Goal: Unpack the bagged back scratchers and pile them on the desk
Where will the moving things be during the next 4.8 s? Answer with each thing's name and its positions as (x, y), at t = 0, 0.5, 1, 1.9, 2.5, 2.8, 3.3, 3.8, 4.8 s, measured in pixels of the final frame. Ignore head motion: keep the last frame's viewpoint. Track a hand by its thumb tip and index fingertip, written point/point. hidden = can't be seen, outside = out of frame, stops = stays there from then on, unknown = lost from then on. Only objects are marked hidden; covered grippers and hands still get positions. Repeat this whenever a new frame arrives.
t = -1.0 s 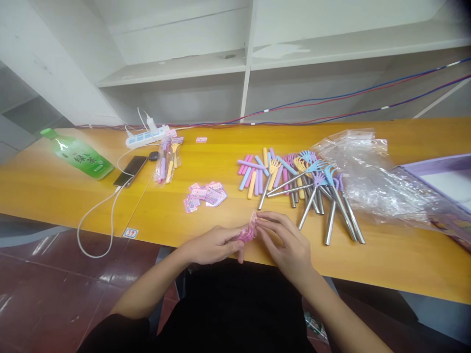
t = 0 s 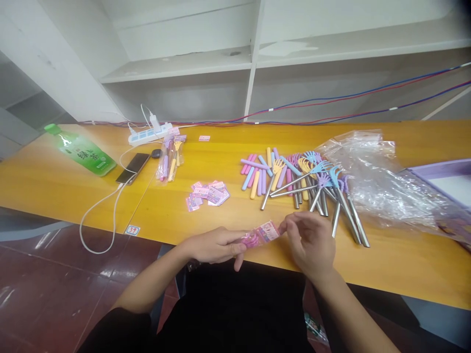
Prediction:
pink back scratcher: (250, 240) (249, 240) (248, 242) (237, 235) (268, 214) (280, 214) (286, 214) (299, 210) (270, 204)
pink handle grip: hidden hidden hidden (190, 266) (244, 224) (252, 223) (255, 224) (254, 219) (237, 212)
pink label card: (268, 231) (265, 232) (273, 229) (214, 195) (214, 195) (214, 195) (214, 195) (214, 195) hidden
clear plastic bag: (253, 239) (251, 239) (254, 240) (249, 223) (284, 207) (292, 209) (298, 211) (309, 207) (329, 190)
left hand: (250, 247)/(264, 243) (250, 247)/(257, 256) (249, 251)/(263, 247) (242, 236)/(240, 240) (235, 227)/(235, 218) (235, 225)/(239, 218) (237, 226)/(236, 230) (236, 230)/(229, 222) (225, 216)/(230, 214)
right hand: (287, 224)/(292, 221) (286, 228)/(274, 229) (286, 223)/(282, 227) (243, 230)/(245, 217) (303, 191)/(310, 190) (319, 191)/(329, 190) (331, 191)/(342, 191) (348, 191)/(364, 195) (376, 168)/(385, 169)

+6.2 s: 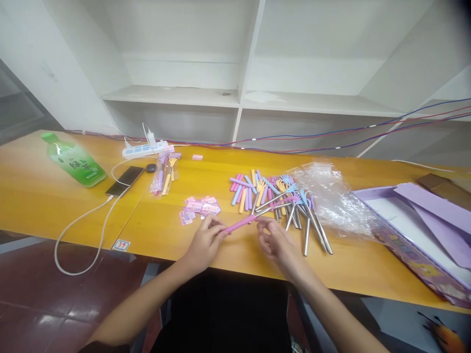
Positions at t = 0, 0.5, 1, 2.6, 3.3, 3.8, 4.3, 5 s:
pink back scratcher: (258, 216) (262, 231) (262, 237) (350, 218) (284, 186) (288, 191) stops
pink handle grip: (237, 226) (243, 235) (244, 238) (238, 192) (238, 179) (230, 181) stops
yellow back scratcher: (170, 172) (170, 172) (170, 172) (170, 172) (170, 172) (170, 165) (172, 164) (239, 237)
pink label card: hidden hidden hidden hidden hidden (169, 151) (169, 148) (265, 227)
clear plastic bag: hidden hidden hidden hidden (169, 173) (170, 161) (172, 160) (246, 235)
left hand: (227, 232)/(231, 235) (230, 239)/(234, 237) (233, 244)/(239, 238) (241, 204)/(246, 200) (252, 198)/(258, 188) (178, 172)/(172, 163) (174, 164)/(172, 160) (251, 243)/(247, 235)
right hand: (268, 223)/(261, 223) (266, 229)/(270, 244) (267, 232)/(260, 237) (329, 189)/(320, 215) (285, 187)/(284, 189) (289, 199)/(289, 196) (310, 216)/(306, 218) (253, 225)/(249, 230)

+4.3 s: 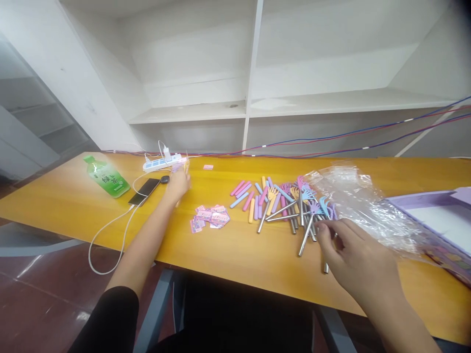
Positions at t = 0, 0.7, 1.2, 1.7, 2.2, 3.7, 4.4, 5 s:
yellow back scratcher: (184, 175) (246, 246) (237, 252) (237, 256) (237, 257) (212, 259) (276, 238) (279, 242)
yellow handle grip: hidden hidden (201, 292) (200, 295) (201, 295) (214, 291) (258, 251) (254, 247)
pink label card: (181, 161) (268, 237) (256, 239) (254, 243) (259, 247) (219, 218) stops
clear plastic bag: (183, 172) (252, 245) (241, 254) (240, 257) (240, 256) (215, 242) (280, 235) (286, 240)
left hand: (186, 174)/(184, 171) (258, 253)/(255, 245) (255, 251)/(255, 246) (255, 258)/(252, 259) (256, 257)/(258, 257) (228, 226)/(228, 224) (240, 260)/(233, 250) (236, 253)/(238, 250)
right hand: (322, 227)/(320, 229) (259, 235)/(258, 240) (259, 249)/(260, 244) (258, 250)/(257, 249) (273, 244)/(277, 246) (241, 251)/(238, 251) (276, 234)/(275, 234) (274, 238)/(271, 238)

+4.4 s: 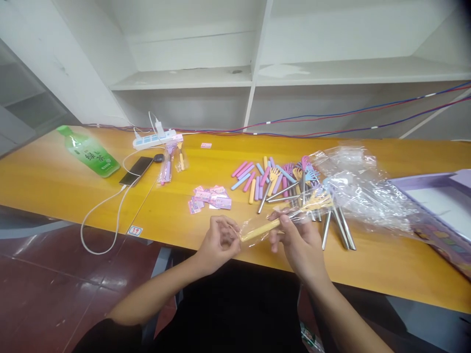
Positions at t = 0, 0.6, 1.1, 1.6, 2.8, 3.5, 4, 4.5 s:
yellow back scratcher: (286, 219) (288, 223) (278, 217) (278, 220) (282, 243) (288, 198) (292, 172) (281, 177)
yellow handle grip: (260, 230) (255, 227) (248, 223) (246, 220) (249, 245) (252, 211) (254, 188) (245, 177)
clear plastic bag: (291, 216) (297, 221) (325, 203) hidden (379, 185) (379, 185) hidden hidden
left hand: (241, 239)/(234, 230) (237, 233)/(238, 229) (233, 229)/(234, 231) (229, 222)/(229, 222) (254, 248)/(256, 250) (230, 352)/(203, 328) (262, 184)/(264, 178) (190, 158)/(191, 157)
right hand: (281, 215)/(278, 214) (280, 219)/(274, 218) (335, 196)/(326, 204) unknown

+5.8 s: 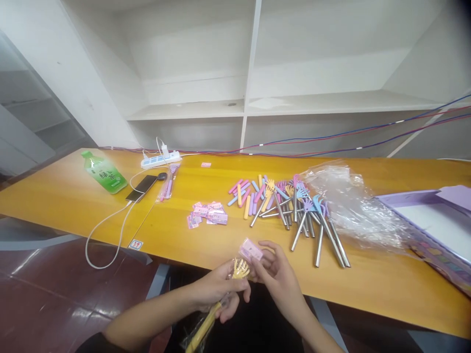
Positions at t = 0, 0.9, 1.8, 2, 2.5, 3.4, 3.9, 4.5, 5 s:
yellow back scratcher: (222, 299) (214, 301) (213, 295) (212, 294) (197, 291) (180, 260) (217, 269) (255, 257) (254, 256)
yellow handle grip: (202, 330) (188, 321) (187, 313) (188, 313) (172, 312) (165, 284) (208, 295) (237, 272) (236, 269)
pink label card: (251, 251) (244, 265) (255, 268) (257, 267) (216, 209) stops
clear plastic bag: (222, 299) (215, 302) (215, 298) (214, 296) (209, 290) (197, 262) (226, 269) (256, 233) (307, 187)
left hand: (250, 283)/(249, 285) (243, 303)/(240, 308) (242, 301)/(258, 273) (244, 297)/(258, 269) (230, 292)/(251, 269) (213, 261)/(228, 255) (248, 243)/(249, 249) (243, 292)/(254, 292) (241, 283)/(245, 292)
right hand: (253, 258)/(254, 248) (255, 274)/(247, 271) (264, 263)/(260, 269) (264, 260)/(265, 267) (220, 195)/(222, 197) (222, 184)/(214, 186) (247, 231)/(245, 237) (286, 204)/(278, 212) unknown

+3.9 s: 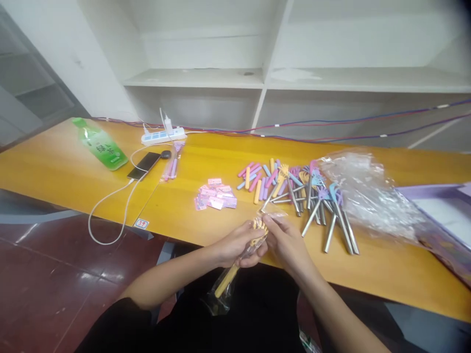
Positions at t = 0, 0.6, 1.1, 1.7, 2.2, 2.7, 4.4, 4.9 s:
yellow back scratcher: (240, 257) (280, 247) (283, 247) (267, 244) (261, 227) (278, 244) (327, 181) (319, 183)
yellow handle grip: (226, 280) (259, 261) (257, 256) (250, 250) (251, 240) (249, 246) (272, 171) (274, 170)
clear plastic bag: (241, 255) (318, 228) (349, 176) (363, 154) (370, 188) (370, 188) hidden hidden
left hand: (265, 229)/(263, 235) (261, 278)/(268, 277) (260, 270)/(259, 276) (257, 258)/(252, 268) (254, 246)/(255, 254) (257, 241)/(254, 245) (276, 186)/(277, 182) (238, 176)/(240, 174)
right hand: (264, 218)/(258, 223) (346, 192)/(333, 202) unknown

